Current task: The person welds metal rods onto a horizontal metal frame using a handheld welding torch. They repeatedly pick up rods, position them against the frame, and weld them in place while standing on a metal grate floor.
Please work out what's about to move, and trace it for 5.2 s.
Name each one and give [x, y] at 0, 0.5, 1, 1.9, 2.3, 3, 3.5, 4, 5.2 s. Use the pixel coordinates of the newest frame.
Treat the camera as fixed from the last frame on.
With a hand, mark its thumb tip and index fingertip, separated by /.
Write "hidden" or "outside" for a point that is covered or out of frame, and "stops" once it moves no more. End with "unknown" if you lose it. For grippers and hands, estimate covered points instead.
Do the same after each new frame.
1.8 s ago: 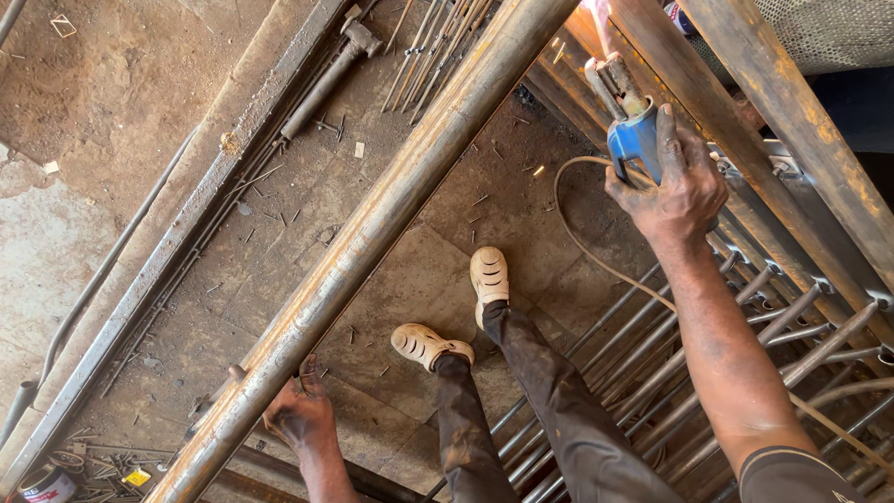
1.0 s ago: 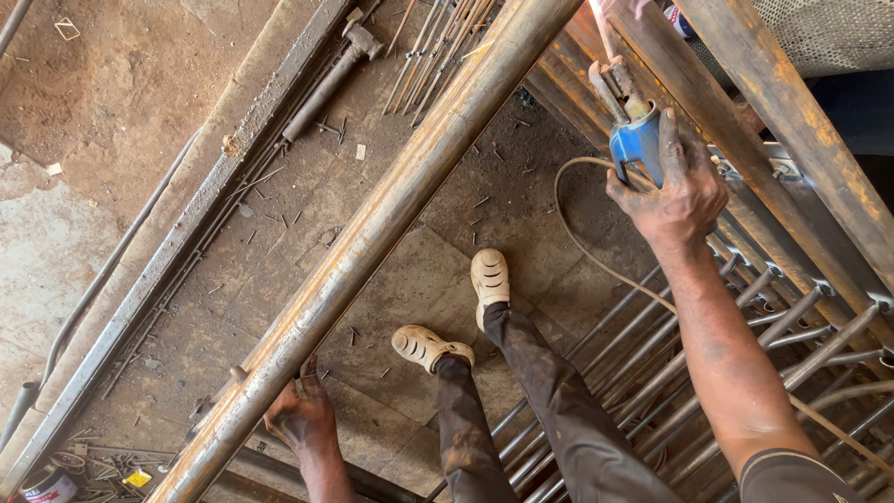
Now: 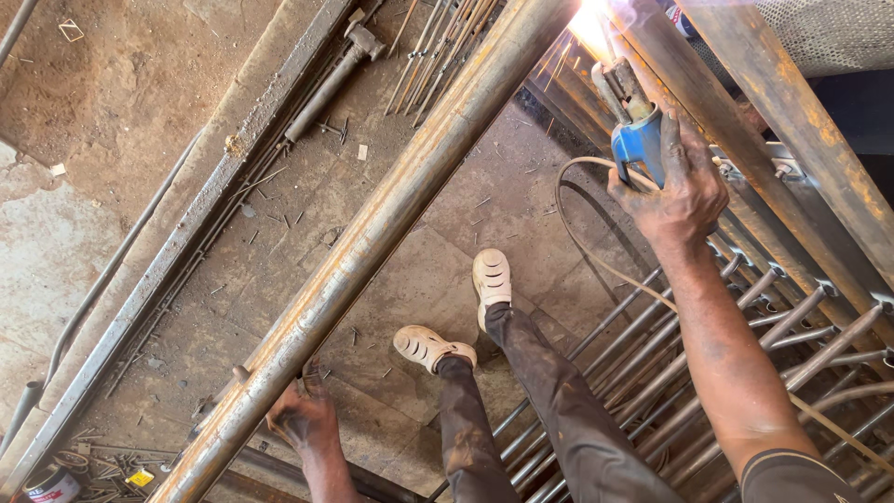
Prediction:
blue welding electrode holder: [636, 134] [629, 224] [525, 191] [515, 187] [525, 200] [500, 295] [489, 275] [483, 269] [479, 263]
left hand: [311, 360]/[294, 366] [317, 360]/[298, 356] [326, 355]/[304, 353] [439, 193]/[388, 155] [416, 193]/[381, 159] [407, 191]/[383, 157] [398, 186]/[381, 172] [401, 188]/[382, 157] [408, 187]/[393, 154]
right hand: [619, 172]/[669, 113] [642, 251]/[619, 196] [549, 220]/[513, 173] [539, 206]/[502, 161] [538, 222]/[510, 169] [454, 328]/[518, 271] [442, 312]/[516, 259] [438, 309]/[512, 252] [437, 302]/[509, 245]

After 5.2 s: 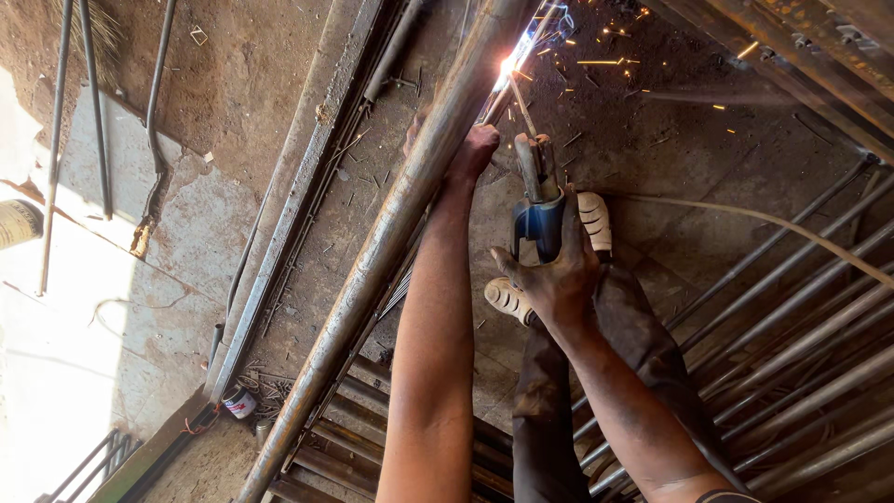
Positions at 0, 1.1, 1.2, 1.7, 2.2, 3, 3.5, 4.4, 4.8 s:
blue welding electrode holder: [539, 210] [558, 242] [553, 247] [520, 266] [507, 262] [498, 258] [497, 260] [515, 265] [512, 274]
left hand: [468, 128]/[451, 91] [412, 201]/[394, 167] [403, 211]/[385, 178] [407, 196]/[389, 162] [409, 195]/[390, 162] [409, 193]/[389, 160] [410, 190]/[389, 157] [414, 187]/[392, 154] [396, 214]/[367, 185]
right hand: [491, 252]/[577, 188] [510, 275]/[586, 222] [505, 282]/[577, 229] [478, 300]/[543, 244] [469, 298]/[532, 241] [465, 295]/[525, 234] [465, 298]/[522, 236] [469, 298]/[531, 243] [473, 310]/[532, 252]

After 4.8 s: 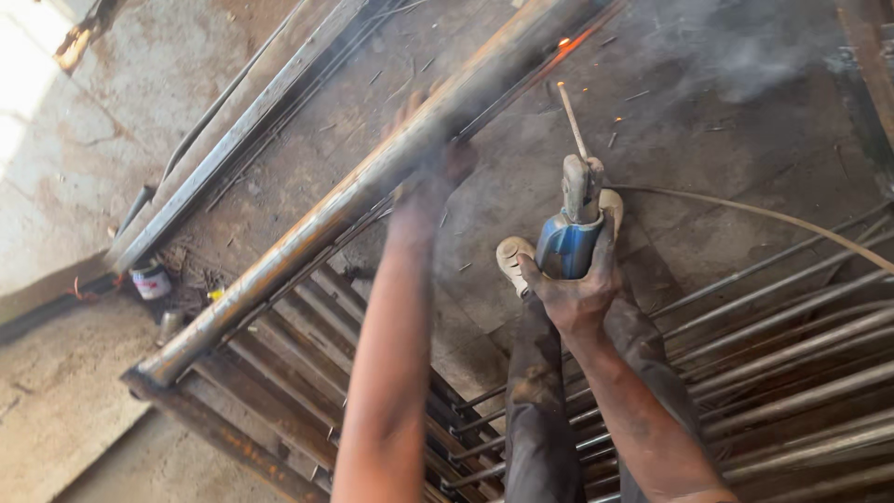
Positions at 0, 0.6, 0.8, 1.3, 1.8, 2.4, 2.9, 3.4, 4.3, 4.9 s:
blue welding electrode holder: [573, 231] [511, 255] [507, 251] [505, 246] stops
left hand: [455, 134]/[437, 90] [397, 166]/[390, 138] [395, 160]/[391, 136] [396, 162]/[393, 139] [395, 161]/[394, 139] [398, 159]/[395, 138] [398, 158]/[395, 137] [400, 154]/[395, 135] stops
right hand: [516, 257]/[602, 212] [473, 283]/[535, 233] [470, 282]/[530, 230] [469, 280]/[531, 223] [470, 281]/[532, 222] [471, 279]/[530, 219] [470, 276]/[530, 212] stops

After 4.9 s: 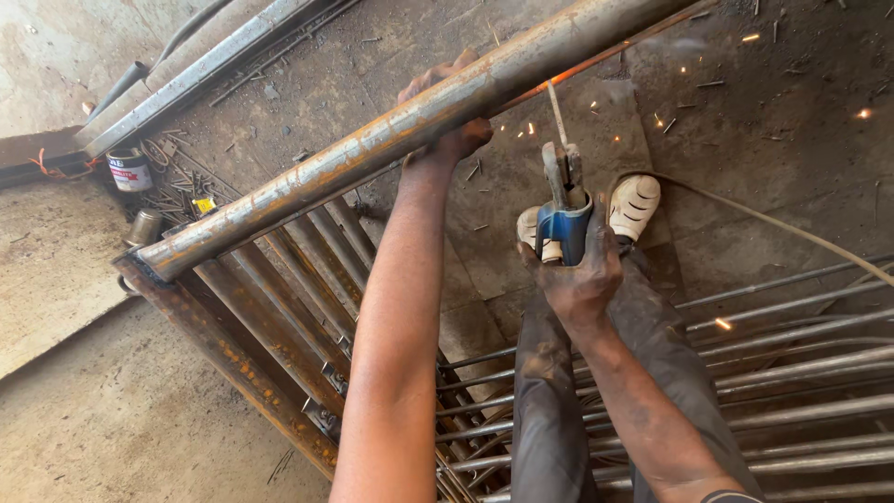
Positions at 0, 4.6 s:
blue welding electrode holder: [566, 217] [445, 226]
left hand: [473, 98]/[473, 77] [349, 137]/[349, 129]
right hand: [517, 241]/[600, 197] [444, 257]/[442, 202]

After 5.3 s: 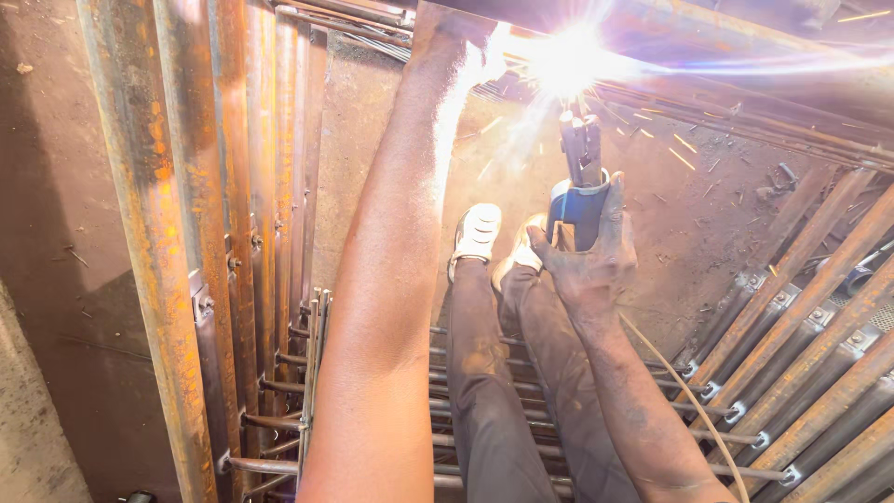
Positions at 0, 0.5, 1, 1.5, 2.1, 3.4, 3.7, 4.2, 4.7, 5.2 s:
blue welding electrode holder: [581, 196] [582, 198] [599, 221] [659, 250] [589, 197] [571, 149] [566, 146] stops
right hand: [531, 232]/[624, 176] [531, 234]/[628, 174] [543, 246]/[640, 201] [611, 281]/[687, 226] [578, 233]/[605, 178] [571, 201]/[587, 132] [568, 200]/[583, 128] [568, 195]/[587, 122] [566, 198]/[578, 126] [563, 195]/[577, 126]

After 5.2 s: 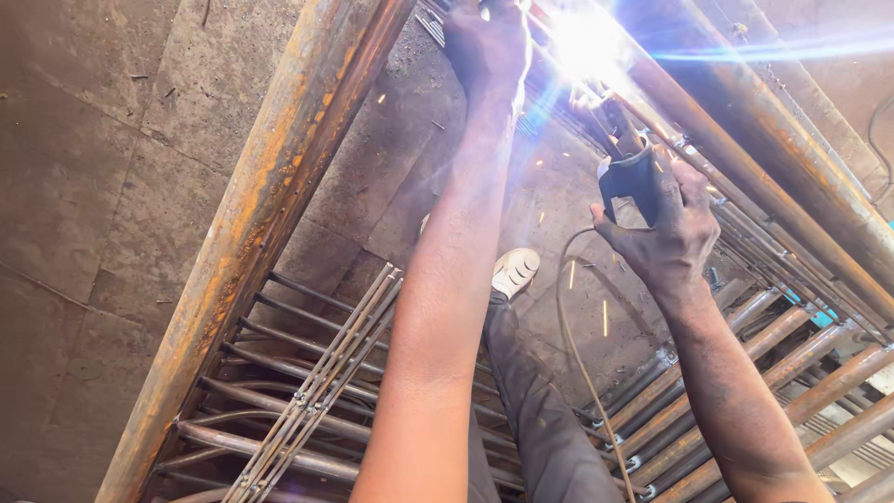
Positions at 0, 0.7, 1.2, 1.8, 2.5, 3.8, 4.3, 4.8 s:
blue welding electrode holder: [627, 163] [632, 193] [640, 271] [725, 347] [762, 321] outside outside [798, 242]
long thin metal rod: hidden hidden hidden hidden [241, 425] outside [753, 136] [742, 135]
left hand: outside [500, 3]/outside [520, 99]/[502, 96] [224, 465]/[211, 453] [239, 427]/[228, 422] outside [627, 125]/[685, 71] [673, 36]/outside
right hand: [596, 210]/[655, 151] [602, 229]/[664, 177] [614, 315]/[670, 253] [749, 364]/[698, 324] [773, 370]/[741, 304] outside outside [801, 246]/[782, 227]

